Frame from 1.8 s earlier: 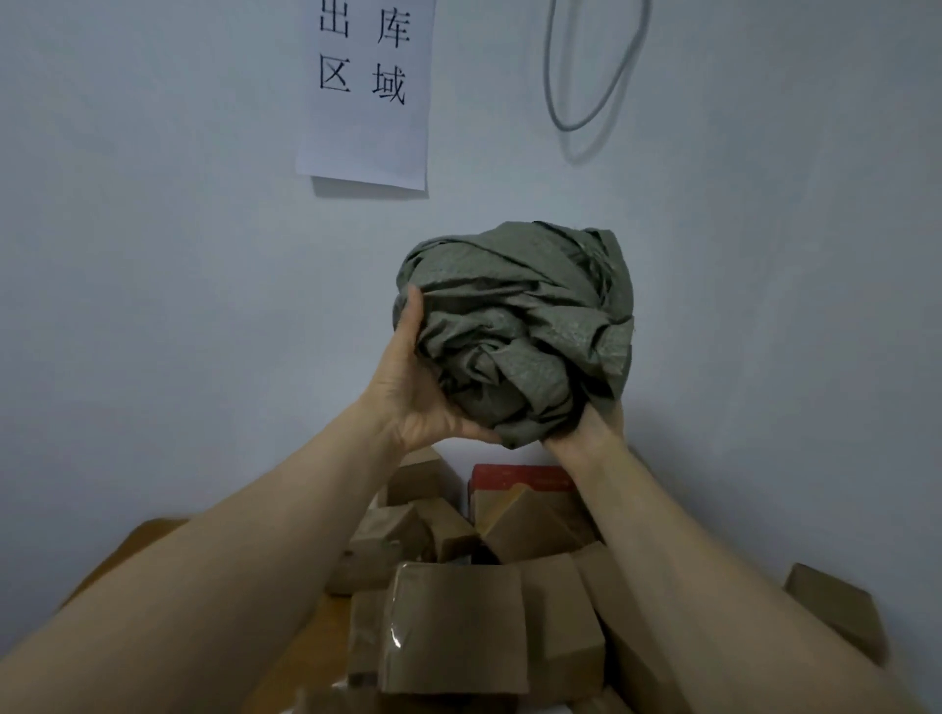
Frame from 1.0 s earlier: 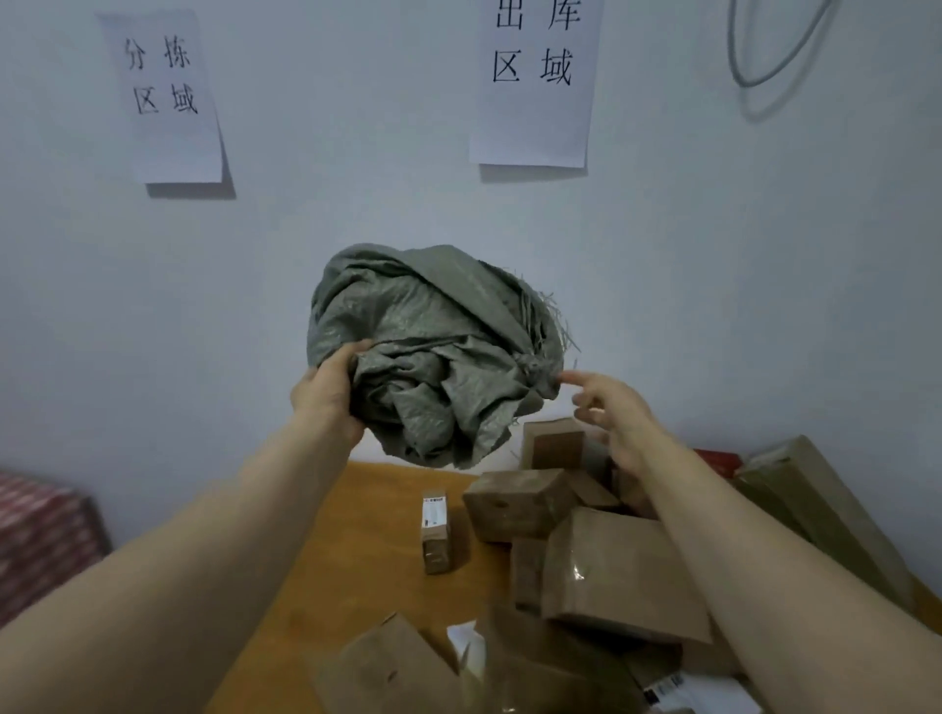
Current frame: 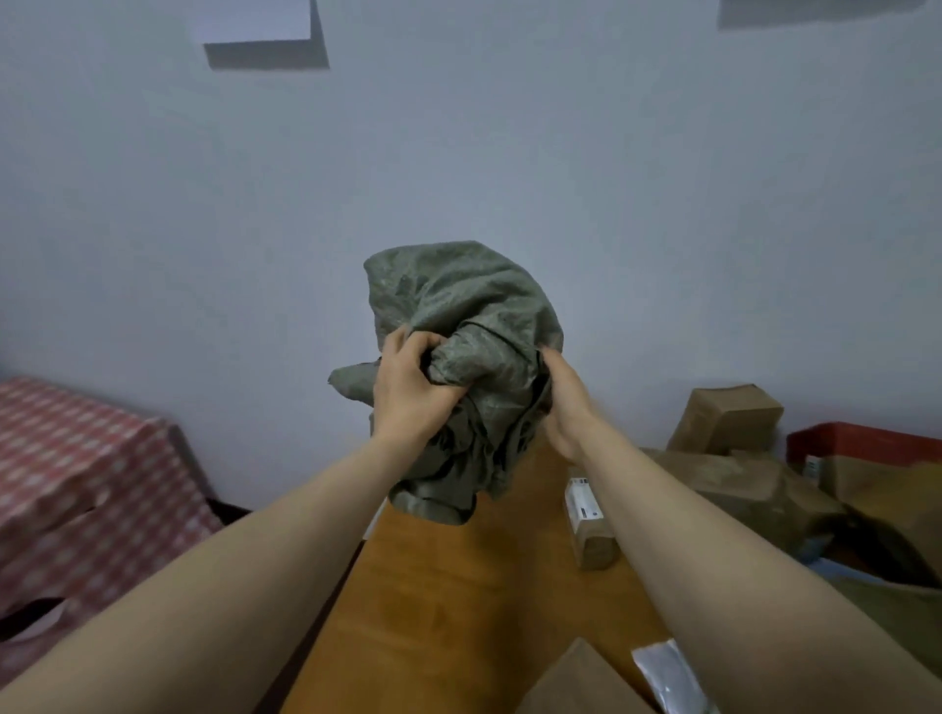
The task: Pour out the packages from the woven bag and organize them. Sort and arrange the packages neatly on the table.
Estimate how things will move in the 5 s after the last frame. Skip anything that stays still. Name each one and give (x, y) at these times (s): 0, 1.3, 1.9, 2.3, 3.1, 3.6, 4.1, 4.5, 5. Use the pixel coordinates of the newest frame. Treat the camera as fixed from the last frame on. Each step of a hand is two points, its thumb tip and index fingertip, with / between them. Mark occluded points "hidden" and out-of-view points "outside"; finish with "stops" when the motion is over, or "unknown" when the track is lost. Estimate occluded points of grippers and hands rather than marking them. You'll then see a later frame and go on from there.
green woven bag: (459, 375) (500, 442) (497, 451) (493, 457) (489, 432) (487, 423) stops
cardboard box marked 4432: outside outside outside outside outside outside outside (717, 626) (567, 569)
box with orange tape patch: outside outside outside outside outside outside outside outside (915, 702)
left hand: (468, 374)/(447, 349) (459, 409)/(462, 356) (462, 463)/(473, 392) (461, 464)/(471, 397) (491, 433)/(488, 375) (682, 536)/(672, 459) outside/(902, 563) (716, 560)/(681, 534) (650, 614)/(611, 548)
right hand: (529, 337)/(509, 351) (468, 454)/(479, 390) (466, 463)/(487, 402) (470, 453)/(490, 406) (519, 462)/(542, 408) (707, 499)/(732, 439) outside (810, 698)/(811, 625) outside

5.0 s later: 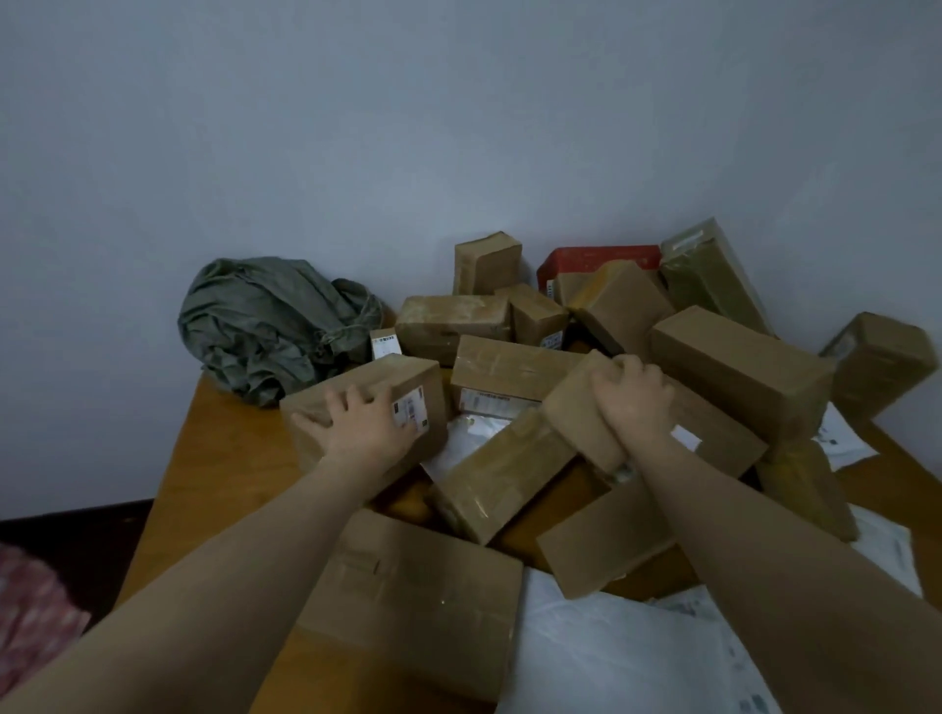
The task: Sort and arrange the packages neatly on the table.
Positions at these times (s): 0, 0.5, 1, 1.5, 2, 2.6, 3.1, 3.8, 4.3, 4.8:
cardboard box marked 4432: (368, 420) (337, 427) (337, 427) (337, 427) (337, 427) (337, 427) (337, 427) (337, 427) hidden hidden
red and brown box: (592, 266) (592, 266) (592, 266) (592, 266) (592, 266) (592, 266) (592, 266) (613, 308) (624, 294) (643, 282)
long olive-brown box: (711, 280) (711, 280) (711, 280) (711, 280) (711, 280) (718, 278) (772, 277) (757, 281) stops
small box with yellow tape: (620, 305) (620, 305) (620, 305) (620, 305) (620, 305) (624, 315) (569, 341) (540, 343) stops
box with orange tape patch: (592, 411) (537, 425) (569, 476) (569, 476) (569, 476) hidden hidden hidden hidden hidden
large oblong brown box: (740, 371) (740, 371) (746, 371) (882, 438) (936, 463) (917, 426) stops
left hand: (415, 417)/(383, 383) (543, 399)/(521, 381) (737, 409)/(693, 377) (824, 489)/(775, 402) (902, 473)/(892, 432) (701, 316)/(684, 284) (632, 276)/(611, 276) (565, 259)/(544, 275) (611, 240)/(593, 252) (625, 281)/(593, 261)
right hand: (599, 368)/(623, 358) (562, 386)/(556, 376) (768, 379)/(787, 336) (911, 413)/(941, 413) (931, 424)/outside (717, 283)/(693, 254) (737, 261)/(730, 243) (635, 227)/(646, 257) (664, 252)/(659, 268) (727, 289)/(709, 271)

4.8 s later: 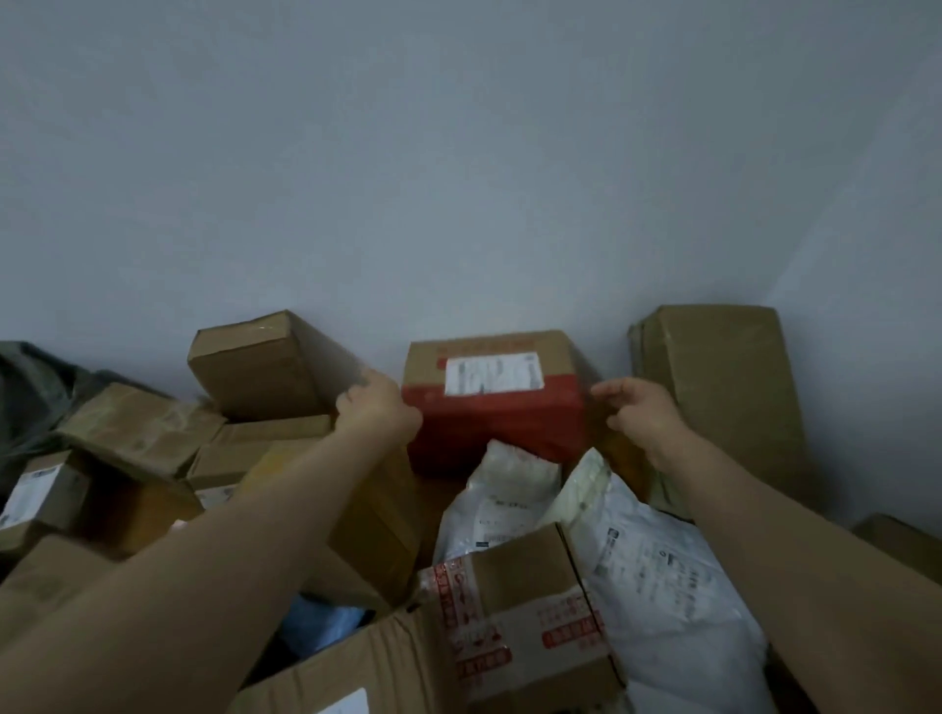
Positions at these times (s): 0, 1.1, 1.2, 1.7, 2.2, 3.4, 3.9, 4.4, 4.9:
red and brown box: (493, 397) (496, 407) (496, 407) (496, 407) (496, 407) (496, 407) (496, 407) (505, 401) (531, 425)
long olive-brown box: (724, 397) (724, 397) (724, 397) (706, 417) (687, 438) (667, 434) (705, 444) (739, 435) (739, 435)
white padded mailers: (633, 567) (597, 486) (604, 457) (658, 580) (594, 688) stops
left hand: (408, 417)/(374, 374) (524, 390)/(519, 393) (538, 369)/(518, 357) (651, 424)/(610, 420) (647, 483)/(640, 500) (706, 429)/(663, 439) (661, 436)/(661, 441) (496, 391)/(460, 371) (486, 410)/(453, 401)
right hand: (621, 428)/(594, 394) (596, 420)/(610, 420) (618, 382)/(635, 380) (712, 329)/(725, 317) (706, 491)/(744, 461) (749, 397)/(739, 406) (695, 447)/(687, 451) (636, 437)/(627, 403) (565, 443)/(583, 453)

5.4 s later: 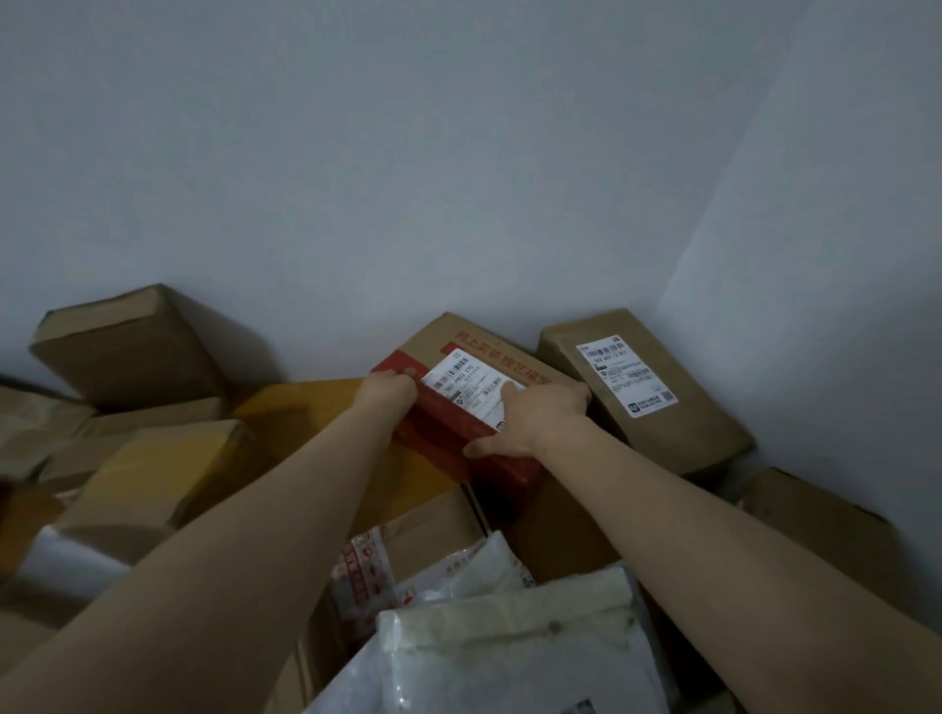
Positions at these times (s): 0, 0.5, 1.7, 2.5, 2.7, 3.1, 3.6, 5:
red and brown box: (474, 400) (471, 407) (528, 415) stops
small box with yellow tape: (162, 483) (162, 483) (208, 473) (365, 419) (359, 430) stops
box with red and white tape: (405, 559) (405, 559) (405, 559) (405, 559) (405, 559) (420, 572) (416, 569) (245, 393)
left hand: (407, 386)/(403, 383) (409, 411)/(414, 417) (78, 428)/(118, 448) (348, 455)/(356, 444) (370, 554)/(357, 525) (386, 599)/(381, 568) (380, 615)/(378, 589) (185, 406)/(213, 417)
right hand: (465, 452)/(515, 394) (474, 461)/(507, 363) (229, 492)/(295, 365) (426, 463)/(403, 419) (421, 469)/(416, 459) (438, 530)/(434, 505) (421, 576)/(418, 513) (218, 476)/(206, 413)

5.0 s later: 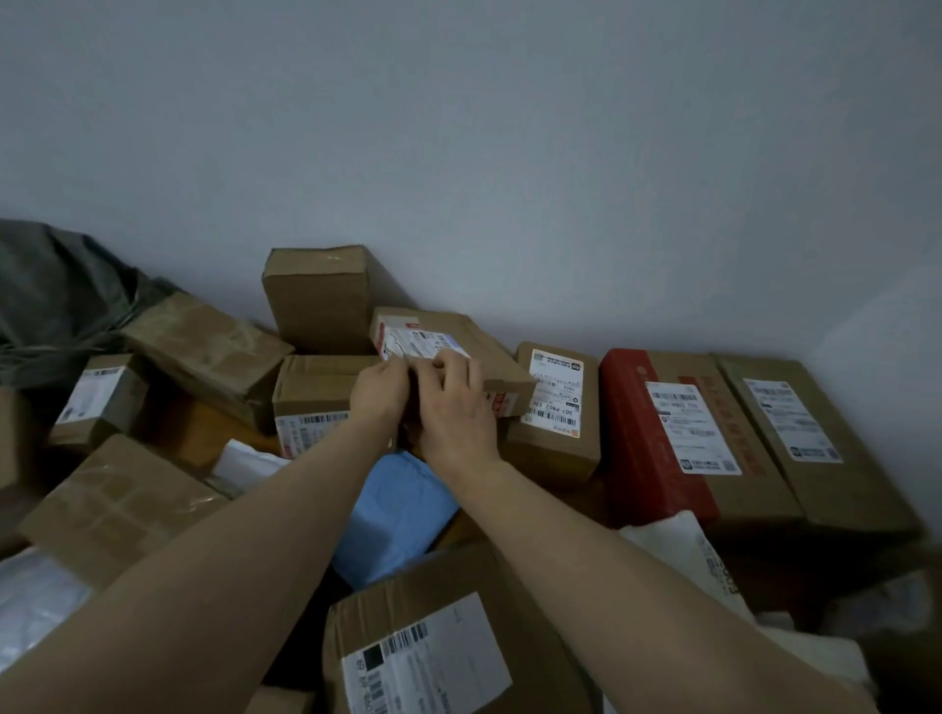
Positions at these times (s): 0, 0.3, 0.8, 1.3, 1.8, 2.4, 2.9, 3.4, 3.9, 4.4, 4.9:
box with red and white tape: (449, 361) (449, 358) (522, 420) (516, 438) (438, 402) (458, 414) (453, 401) stops
small box with two labels: (316, 400) (316, 400) (356, 390) (348, 385) (335, 357) (359, 397) (317, 405) (317, 405) (317, 405) (282, 405) (315, 384)
blue mailer: (395, 515) (395, 515) (395, 515) (395, 515) (395, 515) (395, 515) (378, 528) (365, 494) (443, 543) (448, 571) (448, 571)
left hand: (400, 361)/(409, 376) (399, 366)/(409, 364) (402, 413)/(379, 351) (373, 386)/(309, 337) (354, 350)/(293, 318) (315, 365)/(315, 395) (334, 509)/(295, 484) (312, 507)/(250, 461) (295, 522)/(188, 487) (240, 478)/(86, 476) (263, 417)/(261, 408)
right hand: (418, 430)/(421, 371) (414, 415)/(410, 375) (436, 455)/(479, 368) (493, 407)/(553, 315) (480, 355)/(515, 319) (447, 422)/(440, 408) (389, 532)/(419, 496) (398, 461)/(408, 451) (411, 639)/(386, 601) (287, 446)/(282, 413) (306, 437)/(310, 372)

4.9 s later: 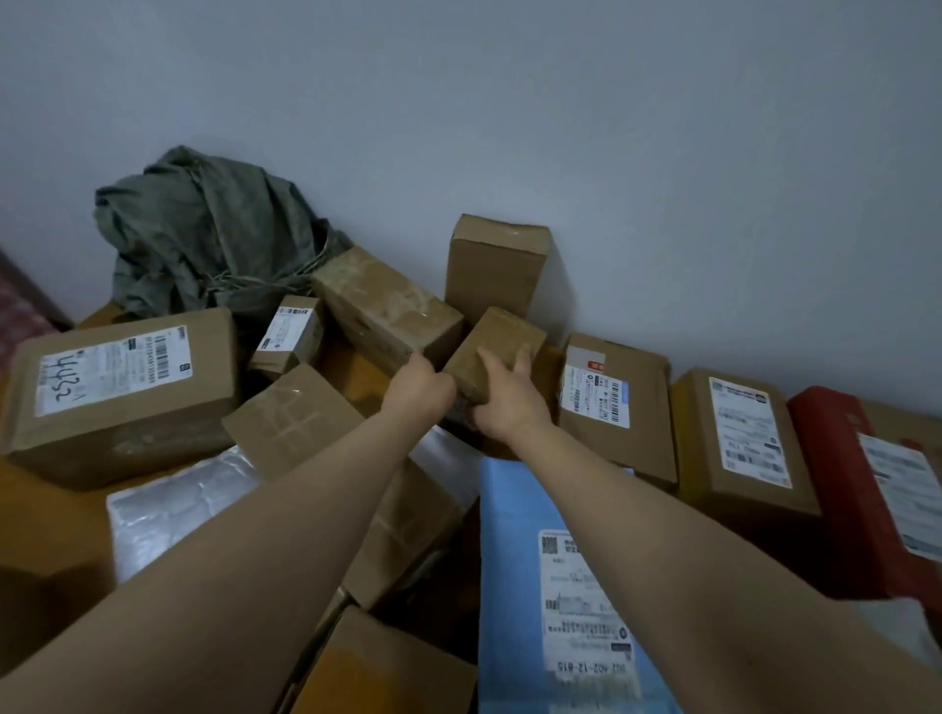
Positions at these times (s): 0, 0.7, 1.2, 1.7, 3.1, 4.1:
small box with two labels: (495, 358) (545, 359) (533, 378) stops
plain brown box: (496, 265) (496, 265) (493, 265) (489, 267) (452, 284) (448, 308)
oblong box with clear tape: (386, 308) (386, 308) (380, 291) (381, 288) (387, 353) (354, 293)
left hand: (440, 380)/(432, 370) (522, 361)/(509, 375) (458, 320)/(398, 275) (469, 311)/(370, 288) (400, 292)/(343, 290) (384, 332)/(391, 262)
right hand: (472, 408)/(482, 344) (547, 362)/(536, 363) (532, 280)/(553, 223) (505, 288)/(523, 231) (464, 344)/(508, 272) (466, 375)/(478, 307)

